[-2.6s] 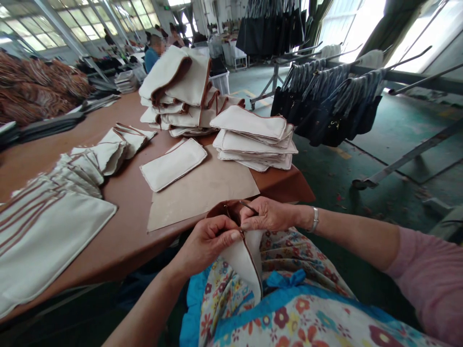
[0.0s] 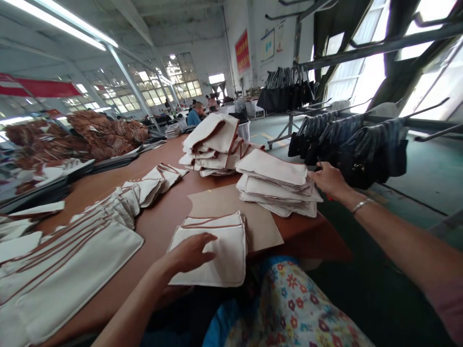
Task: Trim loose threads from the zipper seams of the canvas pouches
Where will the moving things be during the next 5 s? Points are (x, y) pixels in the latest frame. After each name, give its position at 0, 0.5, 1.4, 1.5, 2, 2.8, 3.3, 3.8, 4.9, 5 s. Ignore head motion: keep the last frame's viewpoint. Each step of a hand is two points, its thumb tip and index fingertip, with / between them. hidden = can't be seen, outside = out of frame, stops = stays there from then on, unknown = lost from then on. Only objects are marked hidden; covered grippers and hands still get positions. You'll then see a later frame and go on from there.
red-handled thread snips: (313, 167) (294, 230) (266, 247) (271, 249) (271, 248) (271, 252) (275, 256) (279, 261) (266, 272) (280, 254)
cream canvas pouch with brown zipper: (211, 254) (201, 261) (274, 335) (276, 340) (275, 339) (279, 333) (280, 345) (284, 344) outside outside
left hand: (211, 258)/(216, 240) (223, 232)/(226, 232) (246, 277)/(248, 291) (251, 278)/(253, 290) (263, 285)/(258, 287) (263, 280)/(261, 288) (269, 285)/(263, 300) (270, 291)/(260, 301) (264, 293)/(258, 306) (244, 302)/(239, 304)
right hand: (308, 174)/(314, 168) (282, 239)/(277, 237) (253, 275)/(256, 276) (257, 276)/(262, 276) (263, 270)/(269, 274) (270, 276)/(266, 276) (281, 291)/(278, 289) (272, 290)/(279, 290) (262, 320)/(262, 295) (270, 286)/(272, 284)

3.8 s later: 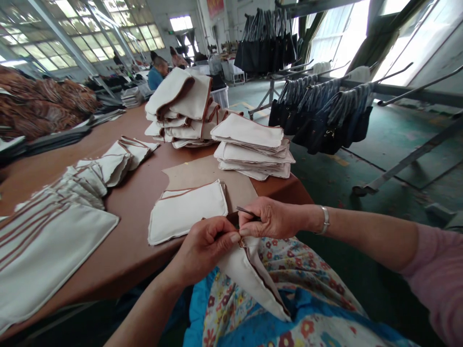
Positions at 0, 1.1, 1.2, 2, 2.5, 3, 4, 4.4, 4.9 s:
red-handled thread snips: (248, 213) (238, 224) (251, 208) (255, 217) (254, 216) (255, 216) (254, 212) stops
cream canvas pouch with brown zipper: (251, 272) (218, 288) (231, 281) (242, 265) (243, 263) (246, 262) (248, 265) (245, 267) (246, 264)
left hand: (240, 237)/(232, 247) (234, 239)/(231, 251) (217, 249)/(215, 253) (235, 237)/(237, 247) (230, 234)/(231, 232) (233, 234)/(233, 237) (245, 236)/(241, 249) (243, 235)/(241, 247) (241, 242)/(237, 253)
right hand: (241, 235)/(249, 235) (233, 259)/(234, 243) (241, 234)/(244, 233) (244, 237)/(246, 235) (242, 233)/(243, 232) (244, 232)/(244, 231) (245, 232)/(244, 233) (253, 246)/(249, 244) (250, 225)/(250, 235)

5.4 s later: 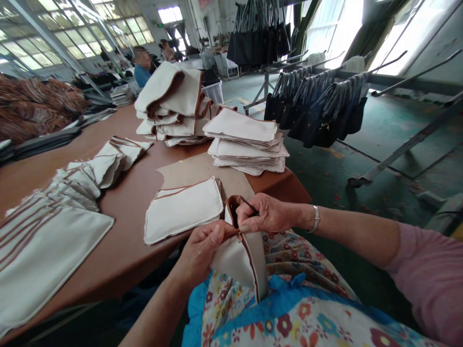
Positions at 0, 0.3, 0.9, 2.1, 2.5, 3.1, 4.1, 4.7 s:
red-handled thread snips: (250, 205) (242, 192) hidden hidden (203, 186) (244, 207) (238, 195) (240, 195)
cream canvas pouch with brown zipper: (242, 255) (238, 254) (235, 110) (241, 125) stops
cream canvas pouch with brown zipper: (183, 211) (183, 211) (183, 211) hidden hidden (227, 277) (237, 258) (242, 261)
left hand: (227, 228)/(234, 242) (225, 218)/(221, 231) (181, 181)/(178, 175) unknown
right hand: (240, 235)/(248, 235) (232, 211)/(229, 206) (264, 109)/(268, 109) (202, 198)/(204, 196) (195, 201)/(190, 198) (230, 232)/(229, 227) (228, 209)/(231, 213) (232, 217)/(229, 217)

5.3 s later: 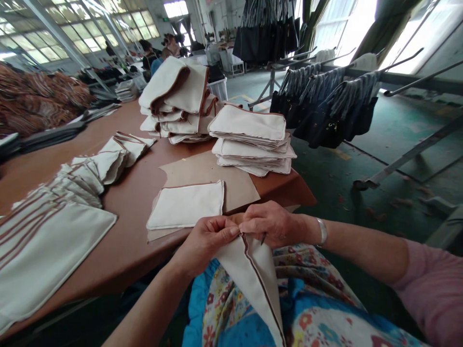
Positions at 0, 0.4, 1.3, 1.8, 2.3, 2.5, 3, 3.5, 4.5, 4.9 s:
red-handled thread snips: (263, 239) (255, 203) (260, 197) (240, 204) (255, 190) (243, 208) (242, 204) (238, 209) (246, 208) (252, 228)
cream canvas pouch with brown zipper: (253, 275) (252, 270) (251, 269) (249, 264) (242, 268) (246, 274) (238, 270) (243, 275) (247, 271) (249, 274)
right hand: (250, 234)/(244, 235) (245, 225)/(251, 232) (252, 218)/(256, 222) (235, 237)/(238, 226) (247, 217)/(235, 211) (232, 238)/(230, 223) (234, 222)/(243, 227) (239, 221)/(239, 222) (234, 221)/(238, 223) (252, 226)/(261, 245)

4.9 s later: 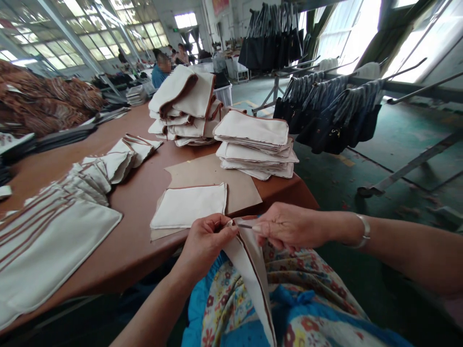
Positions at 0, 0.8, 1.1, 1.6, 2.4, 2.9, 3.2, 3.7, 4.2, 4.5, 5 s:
red-handled thread snips: (253, 227) (286, 261) (286, 233) (250, 202) (261, 245) (253, 205) (259, 204) (255, 190) (249, 176) (247, 169) (243, 160)
cream canvas pouch with brown zipper: (250, 272) (258, 284) (261, 280) (256, 269) (249, 279) (253, 269) (256, 271) (250, 255) (242, 104) (250, 131) (250, 131)
cream canvas pouch with brown zipper: (189, 206) (189, 206) (189, 206) (189, 206) (189, 206) (189, 206) (189, 206) (189, 206) (189, 206) (185, 210) (204, 223)
left hand: (239, 228)/(233, 233) (247, 235)/(241, 241) (249, 234)/(244, 241) (238, 225)/(238, 237) (242, 227)/(237, 238) (242, 228)/(231, 241) (223, 213)/(238, 239) (236, 209)/(233, 227) (160, 169)/(158, 162) (208, 191)/(206, 186) (202, 198)/(211, 196)
right hand: (253, 226)/(262, 245) (248, 233)/(256, 259) (255, 212)/(261, 228) (242, 225)/(243, 224) (252, 236)/(246, 235) (244, 231)/(251, 233) (250, 229)/(256, 231) (245, 214)/(242, 201) (270, 90)/(271, 88) (284, 127)/(291, 120) (237, 180)/(224, 170)

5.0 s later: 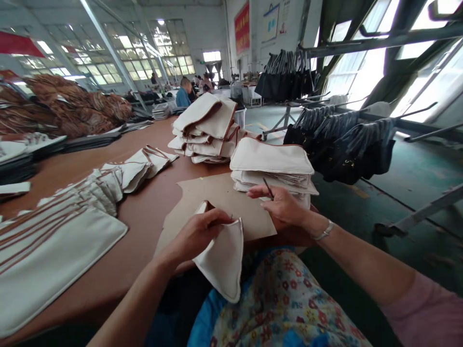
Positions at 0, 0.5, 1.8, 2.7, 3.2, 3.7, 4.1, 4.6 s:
red-handled thread snips: (269, 190) (263, 248) (265, 237) (281, 270) (272, 247) (272, 252) (288, 229) (269, 241)
cream canvas pouch with brown zipper: (221, 255) (244, 330) (270, 334) outside (274, 346) outside (270, 312) (244, 324)
left hand: (223, 226)/(231, 224) (224, 280)/(228, 272) (252, 264)/(246, 274) (259, 274)/(251, 289) (258, 277)/(244, 293) (259, 276)/(242, 293) (237, 303)/(226, 318) (230, 307)/(223, 313)
right hand: (261, 211)/(248, 198) (247, 270)/(246, 266) (251, 270)/(256, 265) (268, 281)/(264, 279) (263, 285)/(270, 284) (268, 283)/(271, 285) (280, 253)/(279, 252) (262, 280)/(263, 272)

